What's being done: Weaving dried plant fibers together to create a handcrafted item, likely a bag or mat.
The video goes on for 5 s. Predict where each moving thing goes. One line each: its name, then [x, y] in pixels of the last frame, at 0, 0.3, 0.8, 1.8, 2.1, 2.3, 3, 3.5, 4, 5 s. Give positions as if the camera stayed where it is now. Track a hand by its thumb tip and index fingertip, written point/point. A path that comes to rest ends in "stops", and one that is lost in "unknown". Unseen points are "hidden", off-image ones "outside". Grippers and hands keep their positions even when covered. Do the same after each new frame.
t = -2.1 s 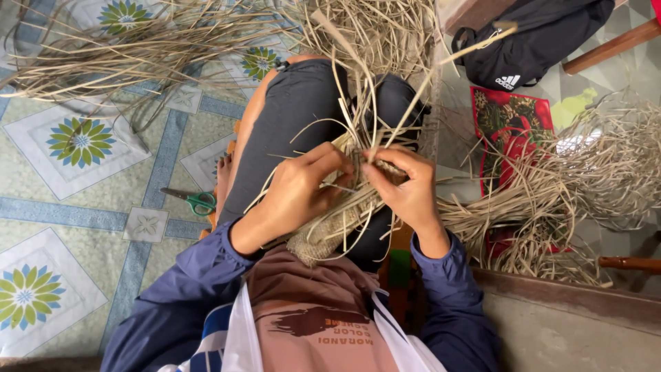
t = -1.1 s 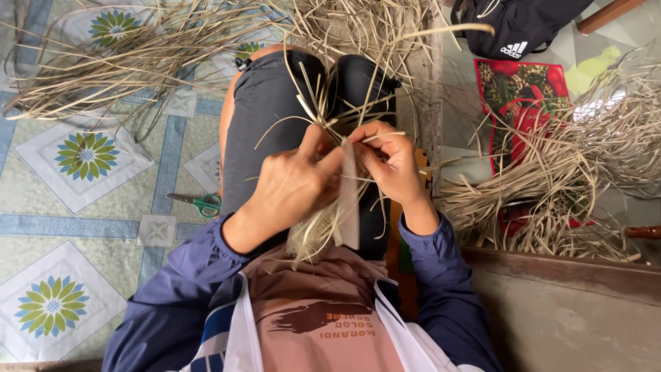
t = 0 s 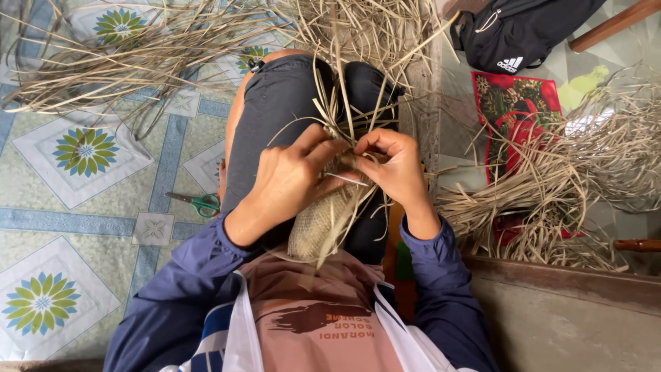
partly woven straw bag: [326, 207] [327, 205] [325, 195] [340, 192] stops
left hand: [353, 176]/[346, 145] [359, 168]/[355, 162] [318, 115]/[309, 95] [311, 180]/[338, 167] [309, 179]/[334, 174] [311, 177]/[332, 177] [317, 179]/[343, 170] [324, 177]/[347, 168] [329, 172]/[343, 168] [331, 167]/[343, 163]
right hand: [349, 161]/[357, 153] [353, 157]/[356, 150] [348, 170]/[344, 159] [357, 157]/[351, 151] [358, 160]/[352, 152] [356, 162]/[350, 153] [361, 158]/[360, 149] [371, 160]/[370, 149] [368, 162]/[367, 151] [384, 163]/[359, 155]

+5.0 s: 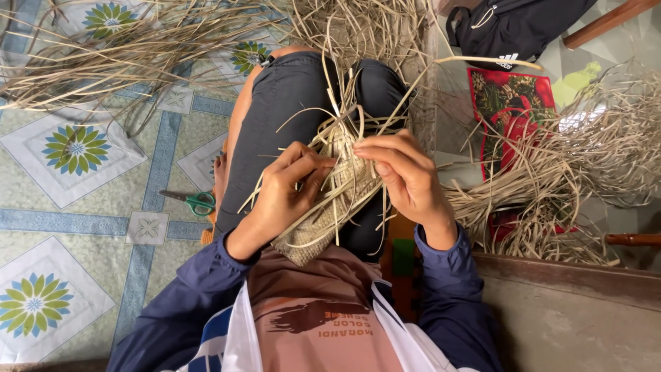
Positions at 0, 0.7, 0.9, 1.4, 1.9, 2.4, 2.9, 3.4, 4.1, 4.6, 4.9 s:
left hand: [326, 165]/[339, 161] [328, 166]/[339, 163] [330, 168]/[340, 163] [333, 172]/[340, 167] [340, 166]/[332, 168] [326, 176]/[320, 170] [317, 167]/[330, 163] [307, 163]/[332, 159] [308, 173]/[330, 166] [316, 167]/[333, 163] [302, 173]/[320, 166]
right hand: [380, 162]/[356, 153] [367, 159]/[357, 154] [360, 159]/[354, 154] [372, 131]/[366, 138] [351, 169]/[349, 157] [375, 158]/[371, 156] [371, 150]/[369, 145] [365, 154]/[374, 144] [368, 161]/[375, 151] [370, 150]/[379, 137] [363, 151]/[367, 141]

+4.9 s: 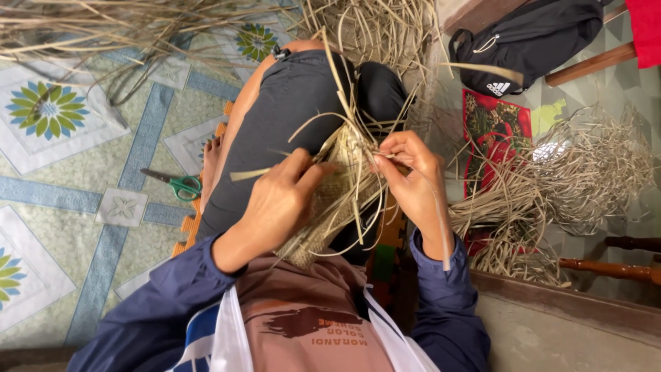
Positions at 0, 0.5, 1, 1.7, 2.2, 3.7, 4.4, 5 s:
partly woven straw bag: [336, 193] [333, 201] [343, 199] [338, 204] [340, 206] [342, 200] [328, 200] [338, 197]
thin metal weaving tool with pink handle: hidden [322, 175] [325, 161] [319, 152] [315, 145] [313, 186] [265, 189] [272, 186]
left hand: [314, 173]/[333, 168] [334, 183]/[333, 175] [338, 174]/[341, 169] [355, 160]/[351, 165] [362, 161]/[345, 164] [323, 173]/[320, 171] [316, 175]/[329, 174] [324, 174]/[348, 166]
right hand: [375, 157]/[382, 148] [371, 158]/[378, 148] [362, 157]/[385, 122] [356, 156]/[374, 134] [354, 164]/[365, 130] [363, 161]/[371, 146] [358, 156]/[370, 154] [359, 159]/[368, 153]

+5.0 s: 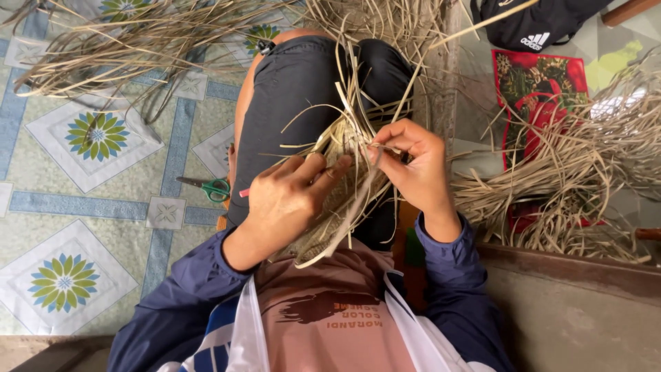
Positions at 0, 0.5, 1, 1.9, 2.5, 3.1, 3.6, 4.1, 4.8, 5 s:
partly woven straw bag: [343, 191] [350, 193] [352, 190] [341, 210] [341, 190] [343, 193] [345, 192] [345, 192] stops
thin metal weaving tool with pink handle: [274, 186] hidden hidden [301, 175] hidden hidden hidden hidden hidden [308, 148]
left hand: [323, 170]/[348, 159] [336, 164]/[354, 164] [352, 159]/[350, 163] [368, 172]/[358, 134] [330, 150]/[339, 155] [337, 148]/[341, 157] [336, 146]/[342, 152] [334, 143]/[334, 152] [312, 136]/[318, 142] [322, 149]/[317, 138]
right hand: [363, 150]/[373, 143] [364, 147]/[372, 137] [386, 137]/[393, 134] [377, 164]/[378, 164] [394, 143]/[402, 143] [400, 148]/[403, 147] [406, 146]/[407, 144] [403, 146]/[404, 142] [391, 140]/[390, 136] [391, 137]/[389, 134]

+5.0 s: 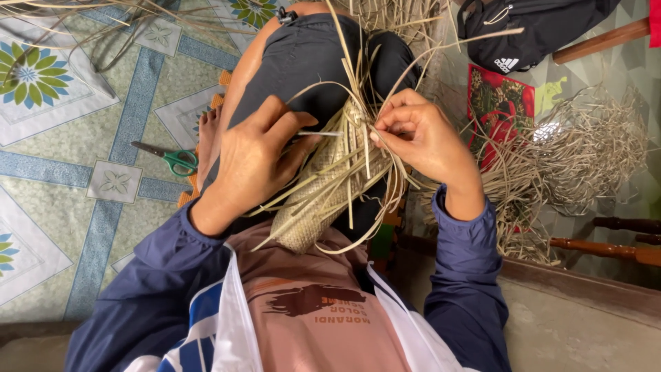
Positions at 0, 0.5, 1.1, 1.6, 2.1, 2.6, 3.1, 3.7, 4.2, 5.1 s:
partly woven straw bag: [328, 184] [325, 188] [322, 190] [341, 178] [332, 180] [329, 178] [325, 180] [322, 186] [320, 192] [324, 194]
thin metal weaving tool with pink handle: [302, 133] [366, 124] hidden hidden hidden [302, 110] [282, 125] [255, 149] [247, 167] [255, 173]
left hand: [316, 137]/[314, 125] [365, 135]/[384, 109] [364, 142]/[385, 111] [313, 137]/[305, 129] [352, 139]/[353, 139] [350, 136]/[339, 136] [330, 145]/[312, 149] [301, 160]/[287, 162] [297, 164]/[281, 169] [304, 176]/[294, 172]
right hand: [377, 136]/[375, 132] [375, 142]/[375, 140] [343, 163]/[358, 162] [358, 147]/[376, 139] [351, 135]/[364, 112] [341, 128]/[355, 101] [339, 142]/[346, 111] [332, 148]/[343, 123] [332, 151]/[344, 125] [338, 155]/[362, 117]

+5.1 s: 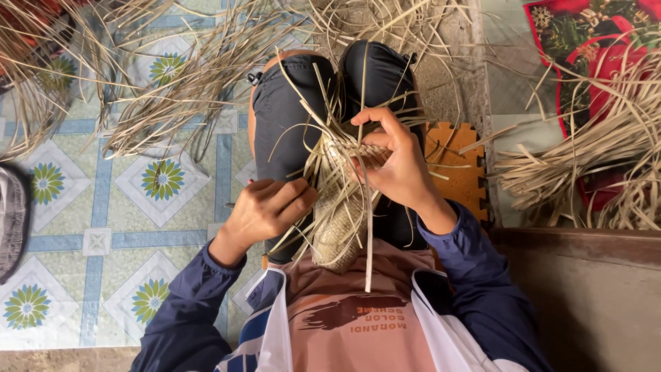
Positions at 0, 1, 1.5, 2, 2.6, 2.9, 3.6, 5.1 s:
partly woven straw bag: [339, 205] [338, 199] [325, 208] [333, 176] [333, 196] [335, 198] [334, 194] [328, 192]
left hand: [313, 196]/[310, 193] [302, 176]/[312, 176] [341, 194]/[336, 176] [334, 209]/[330, 205] [327, 154]/[332, 151] [330, 166]/[331, 160] [320, 158]/[324, 157] [348, 220]/[334, 156]
right hand: [346, 166]/[350, 127] [367, 157]/[360, 157] [355, 169]/[368, 146] [353, 151]/[354, 144] [346, 152]/[344, 138] [344, 149]/[340, 142] [357, 141]/[353, 146] [345, 151]/[334, 141]

